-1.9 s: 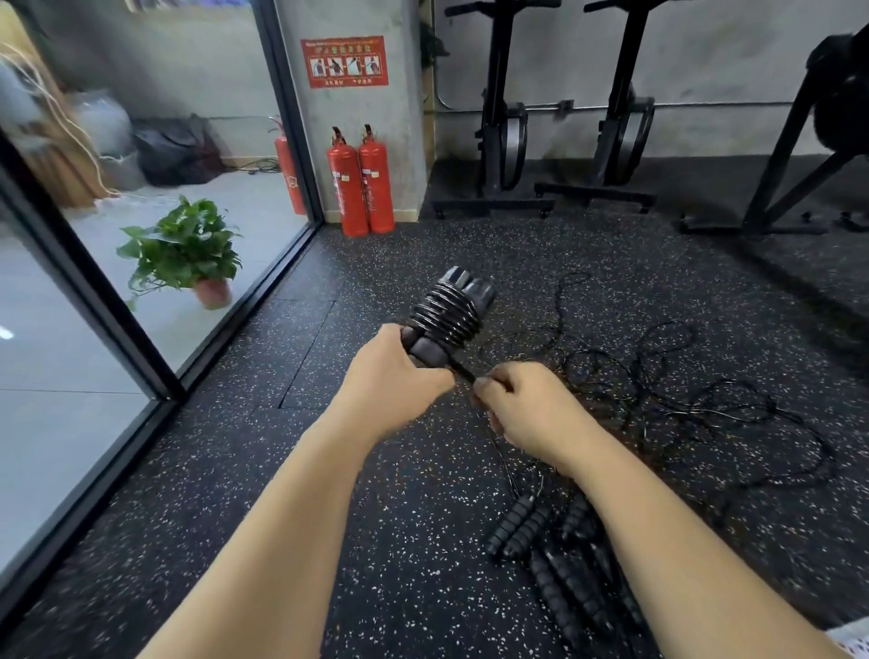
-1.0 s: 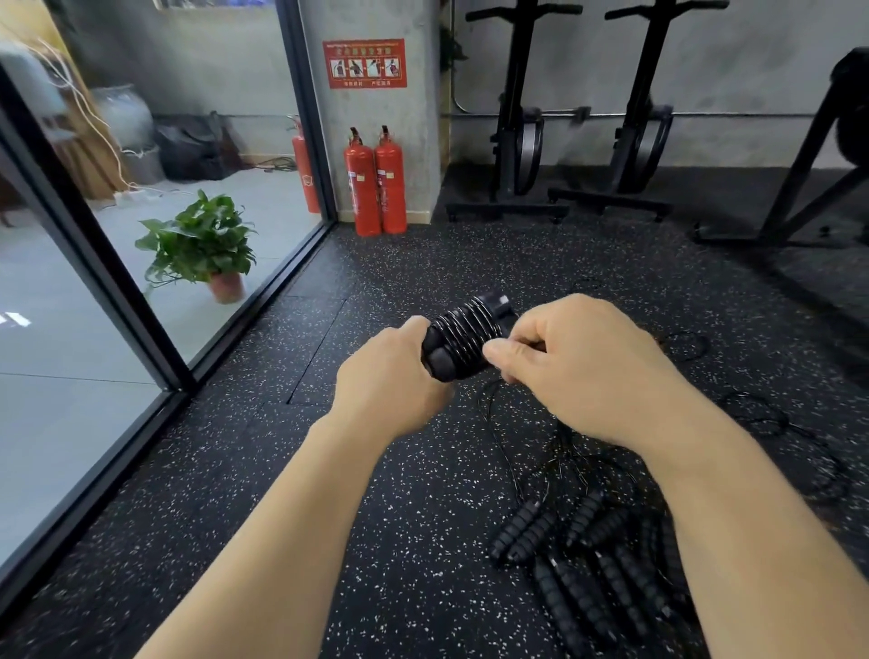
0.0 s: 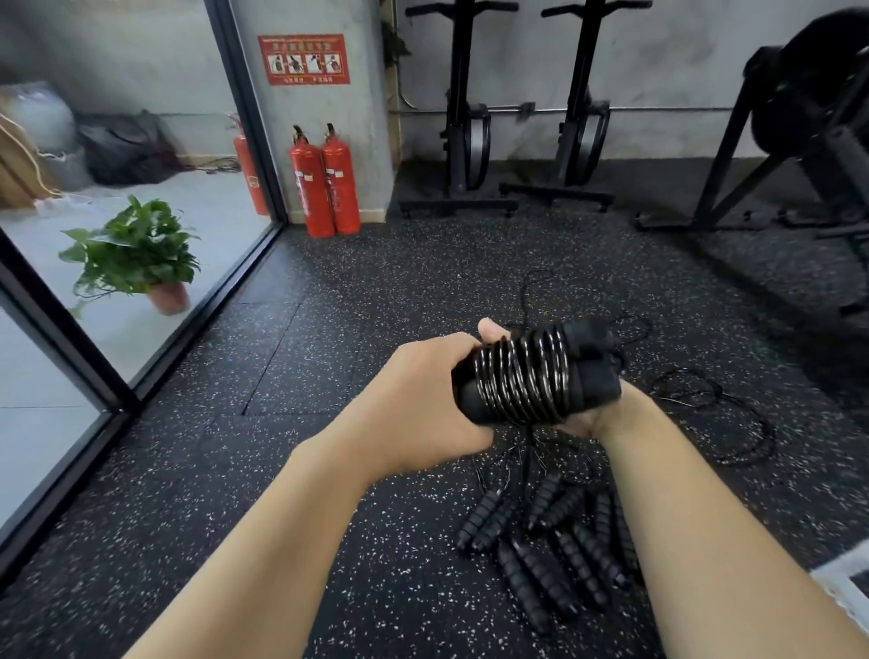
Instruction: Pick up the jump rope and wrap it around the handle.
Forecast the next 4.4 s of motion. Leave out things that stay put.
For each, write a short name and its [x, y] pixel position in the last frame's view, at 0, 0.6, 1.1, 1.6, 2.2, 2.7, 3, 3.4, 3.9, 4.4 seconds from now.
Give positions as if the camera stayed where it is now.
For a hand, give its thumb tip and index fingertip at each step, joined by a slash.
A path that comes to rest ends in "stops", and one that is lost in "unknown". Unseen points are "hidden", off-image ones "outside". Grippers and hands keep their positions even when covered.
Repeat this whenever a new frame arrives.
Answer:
black jump rope with foam handles: [527, 376] [423, 324] [433, 331] [433, 336] [392, 333] [448, 387] [482, 440] [503, 444] [510, 415] [486, 362]
left hand: [481, 423]/[470, 395] [414, 373]/[390, 344] [407, 364]/[394, 322] [429, 372]/[394, 354] [384, 370]/[361, 372] [425, 389]/[410, 373] [435, 422]/[430, 422] [439, 431]/[452, 417] [469, 436]/[468, 408] [449, 412]/[449, 364]
right hand: [520, 351]/[487, 351] [419, 371]/[420, 412] [411, 335]/[422, 387] [420, 329]/[430, 381] [425, 361]/[446, 402] [427, 330]/[458, 384] [428, 355]/[486, 392] [455, 341]/[497, 382] [463, 327]/[490, 368] [483, 380]/[472, 386]

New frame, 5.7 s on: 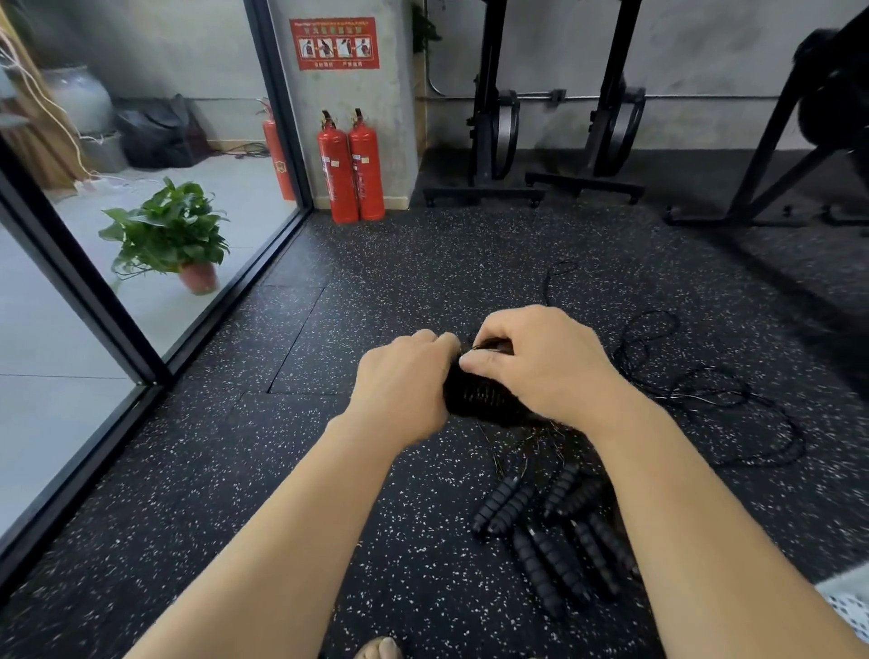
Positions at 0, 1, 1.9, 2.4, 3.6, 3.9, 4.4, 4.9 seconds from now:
black jump rope with foam handles: [482, 394] [496, 316] [414, 297] [425, 294] [467, 300] [451, 291] [441, 293] [431, 299]
left hand: [448, 375]/[448, 357] [479, 388]/[478, 345] [425, 348]/[449, 342] [439, 341]/[456, 340] [467, 339]/[479, 354] [455, 326]/[473, 349] [444, 330]/[459, 343] [429, 336]/[450, 352]
right hand: [457, 348]/[473, 352] [489, 359]/[486, 371] [448, 325]/[481, 267] [457, 336]/[467, 348] [474, 337]/[500, 351] [449, 350]/[467, 311] [441, 338]/[454, 320] [439, 340]/[438, 329]

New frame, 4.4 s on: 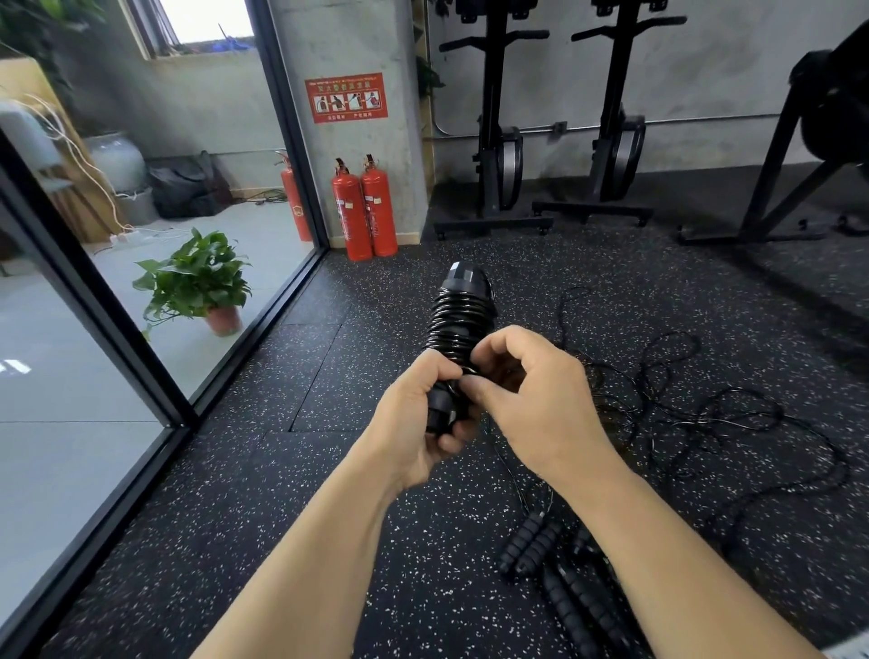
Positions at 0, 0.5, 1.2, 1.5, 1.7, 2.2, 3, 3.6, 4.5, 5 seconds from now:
black jump rope with foam handles: [456, 337] [447, 343] [454, 354] [454, 348] [454, 344] [445, 343] [451, 336] [456, 337] [454, 330] [475, 334]
left hand: [461, 372]/[476, 384] [447, 379]/[468, 394] [447, 387]/[464, 405] [450, 369]/[469, 399] [452, 360]/[469, 392] [446, 367]/[460, 393] [456, 365]/[474, 385] [463, 362]/[480, 381] [458, 359]/[483, 374] [476, 366]/[499, 383]
right hand: [459, 381]/[470, 363] [457, 383]/[456, 372] [458, 389]/[455, 387] [449, 381]/[467, 375] [448, 389]/[469, 378] [442, 396]/[461, 381] [463, 370]/[464, 357] [456, 380]/[469, 363] [458, 377]/[472, 361] [493, 361]/[530, 356]

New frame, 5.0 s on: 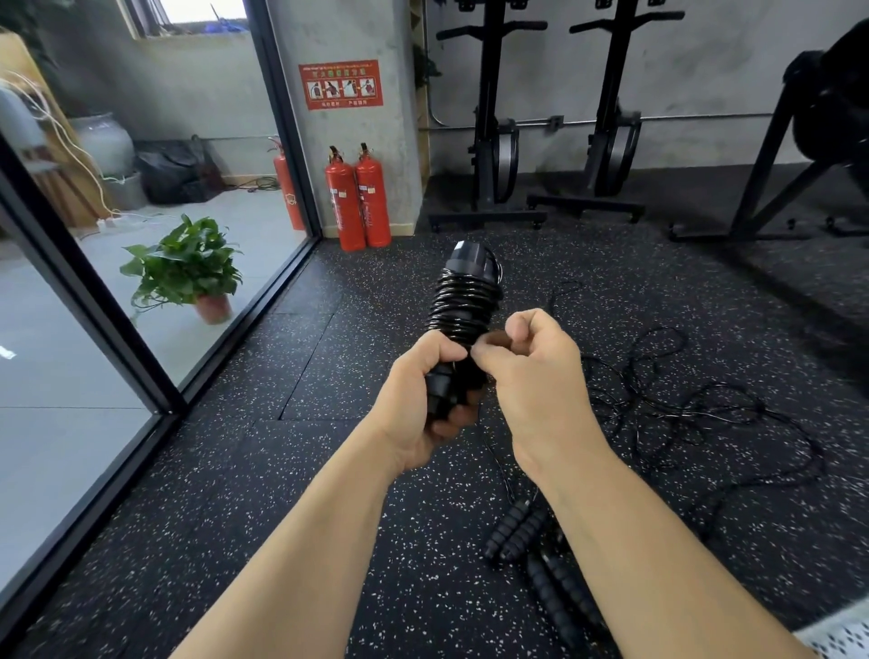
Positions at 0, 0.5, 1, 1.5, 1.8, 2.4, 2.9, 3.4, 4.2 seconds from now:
black jump rope with foam handles: [460, 321] [471, 310] [435, 306] [438, 312] [428, 324] [444, 348] [435, 339] [428, 333] [438, 328]
left hand: [461, 352]/[483, 369] [473, 349]/[480, 376] [436, 342]/[461, 362] [444, 339]/[461, 373] [438, 361]/[448, 382] [447, 311]/[477, 383] [423, 319]/[461, 375] [421, 321]/[455, 350] [439, 326]/[433, 377]
right hand: [477, 348]/[513, 342] [495, 335]/[516, 348] [452, 328]/[478, 346] [466, 332]/[500, 332] [452, 329]/[484, 328] [458, 331]/[473, 337] [500, 349]/[487, 337] [442, 370]/[438, 377] [459, 343]/[451, 349]

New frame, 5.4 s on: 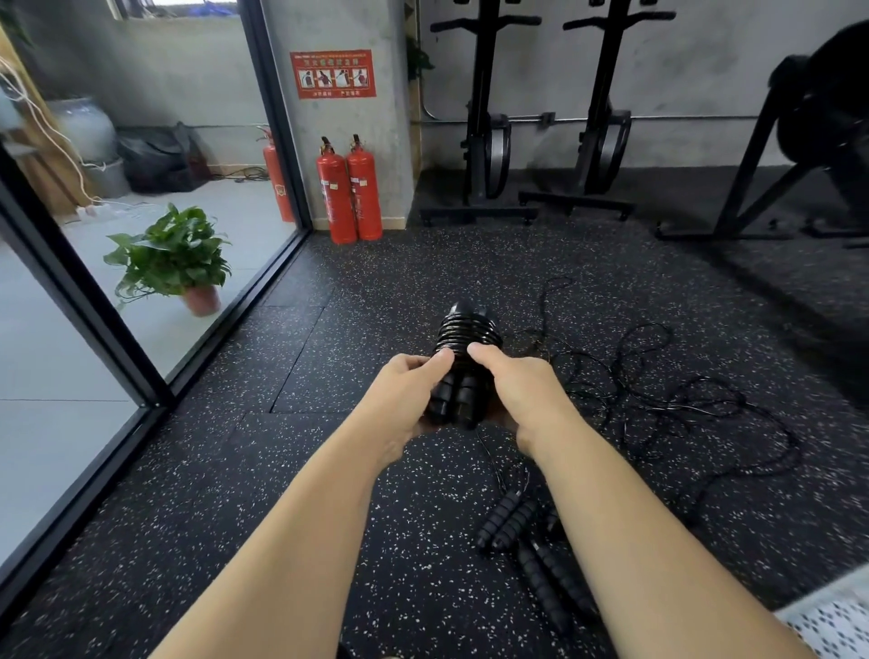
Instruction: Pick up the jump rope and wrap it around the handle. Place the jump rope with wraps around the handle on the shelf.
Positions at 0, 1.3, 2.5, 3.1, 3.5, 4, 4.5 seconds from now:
black jump rope with foam handles: [463, 360] outside outside outside outside outside outside
left hand: [450, 353]/[444, 368] outside outside outside outside outside [658, 405]/[642, 415]
right hand: [469, 348]/[468, 365] outside outside outside outside outside [768, 464]/[769, 466]

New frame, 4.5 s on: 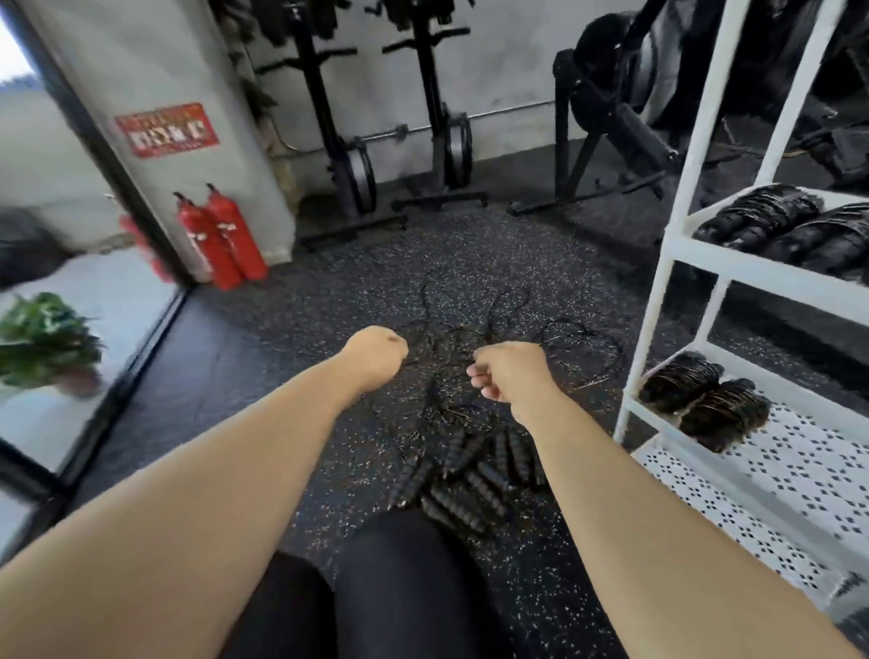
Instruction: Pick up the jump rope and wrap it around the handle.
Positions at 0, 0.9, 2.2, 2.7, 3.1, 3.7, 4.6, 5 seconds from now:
black jump rope with foam handles: [410, 482] [410, 482] [387, 473] [327, 422] [274, 370] [222, 353] [175, 340] [128, 345]
left hand: [399, 343]/[402, 355] [406, 444]/[393, 448] [392, 486]/[375, 471] [334, 436]/[311, 426] [279, 388]/[264, 372] [247, 362]/[241, 344] [203, 347]/[196, 338] [161, 339]/[157, 337]
right hand: [480, 360]/[474, 361] [435, 409]/[425, 408] [435, 438]/[425, 434] [386, 397]/[375, 396] [363, 387]/[349, 386] [303, 327]/[333, 305] [265, 367]/[272, 379] [269, 332]/[279, 346]

